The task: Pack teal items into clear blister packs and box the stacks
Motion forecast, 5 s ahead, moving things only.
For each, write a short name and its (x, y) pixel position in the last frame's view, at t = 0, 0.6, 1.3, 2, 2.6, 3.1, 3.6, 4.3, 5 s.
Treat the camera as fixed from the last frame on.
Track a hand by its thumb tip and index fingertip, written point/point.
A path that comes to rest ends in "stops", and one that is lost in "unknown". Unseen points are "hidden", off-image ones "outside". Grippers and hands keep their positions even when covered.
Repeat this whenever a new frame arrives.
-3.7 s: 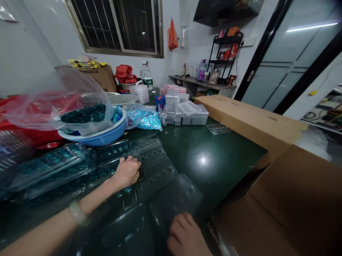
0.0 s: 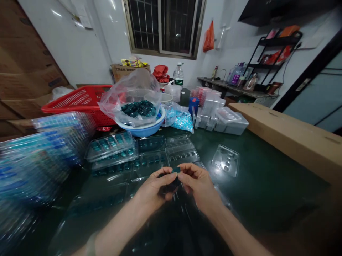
handful of teal pieces: (168, 186) (172, 198) (168, 202) (153, 186) (147, 185) (146, 184) (146, 179) (151, 179) (155, 180)
teal plastic piece: (176, 171) (183, 185) (179, 184) (176, 144) (176, 143) (169, 144) stops
left hand: (176, 175)/(173, 173) (180, 183)/(177, 186) (177, 184)/(178, 186) (160, 174)/(162, 170) (153, 172)/(154, 169) (152, 172)/(154, 169) (150, 169)/(152, 165) unknown
right hand: (180, 174)/(179, 169) (188, 182)/(191, 186) (183, 187)/(178, 184) (175, 146)/(175, 148) (176, 144)/(176, 145) (168, 145)/(171, 145) (168, 145)/(170, 144) (160, 173)/(154, 169) (164, 166)/(165, 164)

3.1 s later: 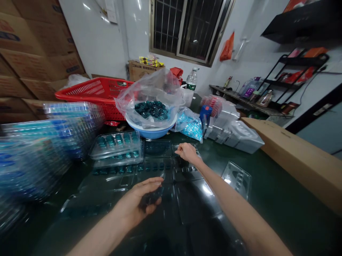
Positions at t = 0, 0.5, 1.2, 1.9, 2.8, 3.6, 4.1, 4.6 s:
handful of teal pieces: (151, 197) (152, 191) (157, 193) (162, 194) hidden (155, 187) (157, 183) (165, 182)
teal plastic piece: hidden hidden (167, 180) (172, 177) (181, 175) (182, 149) (181, 151) (184, 154)
right hand: (176, 152)/(178, 152) (176, 152)/(178, 151) (168, 187)/(163, 181) (175, 180)/(175, 178) (181, 178)/(179, 175) (182, 149)/(184, 149) (181, 153)/(181, 148) (179, 181)/(175, 180)

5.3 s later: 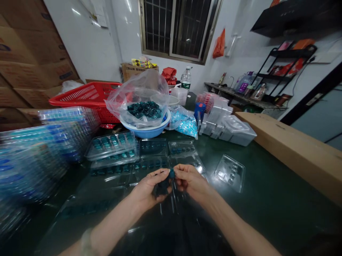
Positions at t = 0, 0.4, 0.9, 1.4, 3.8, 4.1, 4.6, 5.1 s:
handful of teal pieces: (162, 187) (164, 190) (165, 190) (167, 187) (169, 185) (166, 184) (165, 184) (163, 188)
teal plastic piece: (172, 174) (172, 170) (174, 172) (178, 172) (179, 150) stops
right hand: (174, 171)/(176, 176) (175, 173)/(176, 175) (175, 175)/(177, 177) (180, 176)/(178, 174) (174, 170)/(173, 173) (177, 164)/(178, 170) (174, 167)/(170, 166) (173, 170)/(175, 179)

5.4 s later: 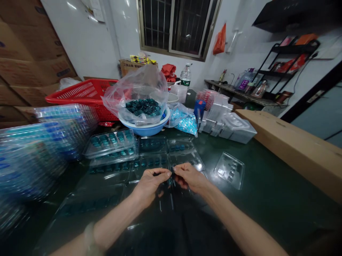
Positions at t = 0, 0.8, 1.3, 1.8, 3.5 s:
handful of teal pieces: (162, 186) (159, 185) (158, 184) (159, 187) (157, 177)
teal plastic piece: (173, 173) (170, 174) (169, 173) (167, 173) (182, 147)
left hand: (172, 172)/(171, 174) (169, 173)/(168, 176) (168, 171)/(165, 176) (166, 174)/(169, 174) (163, 166)/(165, 165)
right hand: (172, 168)/(176, 179) (173, 178)/(167, 180) (173, 169)/(170, 173) (170, 172)/(170, 172) (169, 169)/(169, 168)

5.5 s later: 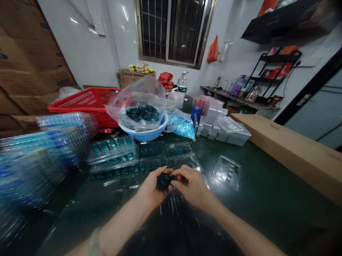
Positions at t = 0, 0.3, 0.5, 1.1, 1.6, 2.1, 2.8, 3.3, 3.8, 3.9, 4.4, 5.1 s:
handful of teal pieces: (164, 181) (166, 185) (168, 189) (165, 188) (166, 181) (158, 176) (158, 183) (159, 188) (163, 182) (156, 178) (146, 178) (158, 184)
teal plastic piece: (172, 177) (177, 174) (177, 173) (172, 177) (174, 168) (190, 146) (188, 150) stops
teal plastic piece: hidden hidden hidden hidden hidden hidden hidden (167, 175) (170, 171) (179, 160) (174, 168) (173, 167)
right hand: (175, 181)/(171, 178) (180, 178)/(178, 175) (178, 177)/(177, 173) (175, 182)/(173, 177) (179, 168)/(178, 167) (189, 147)/(189, 146) (162, 184)/(160, 177) (168, 173)/(170, 178) (174, 171)/(172, 168) (178, 164)/(177, 161) (176, 169)/(174, 170) (164, 177)/(165, 177)

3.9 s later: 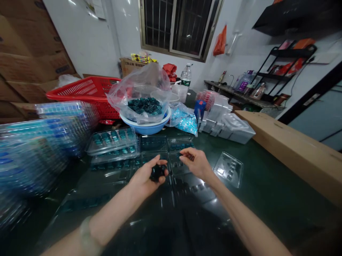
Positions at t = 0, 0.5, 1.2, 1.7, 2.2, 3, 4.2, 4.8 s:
handful of teal pieces: (157, 172) (148, 171) (160, 177) (159, 181) (162, 184) (168, 183) (156, 182) (154, 179)
teal plastic piece: (181, 155) (175, 163) stops
teal plastic piece: hidden hidden (165, 170) (168, 172) (173, 176) (181, 176) (181, 158) (179, 159)
left hand: (161, 157)/(163, 162) (151, 160)/(156, 161) (165, 166)/(170, 165) (170, 174)/(172, 173) (173, 177)/(171, 184) (180, 175)/(179, 180) (163, 166)/(167, 171) (161, 164)/(164, 169)
right hand: (180, 159)/(179, 156) (177, 164)/(175, 164) (166, 171)/(167, 171) (170, 171)/(169, 175) (173, 180)/(173, 180) (184, 179)/(178, 172) (182, 157)/(180, 155) (181, 159)/(179, 158)

